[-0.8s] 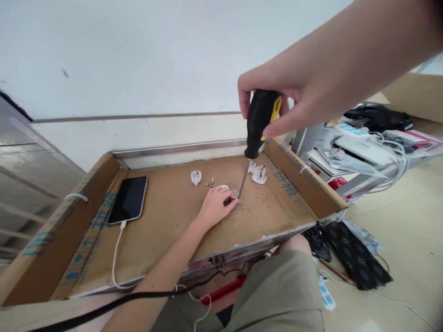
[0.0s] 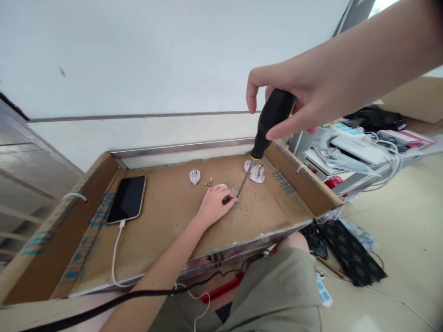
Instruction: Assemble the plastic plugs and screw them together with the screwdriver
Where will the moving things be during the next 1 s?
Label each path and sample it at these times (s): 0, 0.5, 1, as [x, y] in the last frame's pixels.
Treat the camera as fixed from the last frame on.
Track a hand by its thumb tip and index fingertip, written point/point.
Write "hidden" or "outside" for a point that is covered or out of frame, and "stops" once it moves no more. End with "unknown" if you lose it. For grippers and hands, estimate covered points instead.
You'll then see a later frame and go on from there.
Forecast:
black and yellow screwdriver: [262, 140] [261, 143] [292, 117]
right hand: [265, 135]/[256, 110] [252, 136]/[266, 117] [283, 107]/[297, 92]

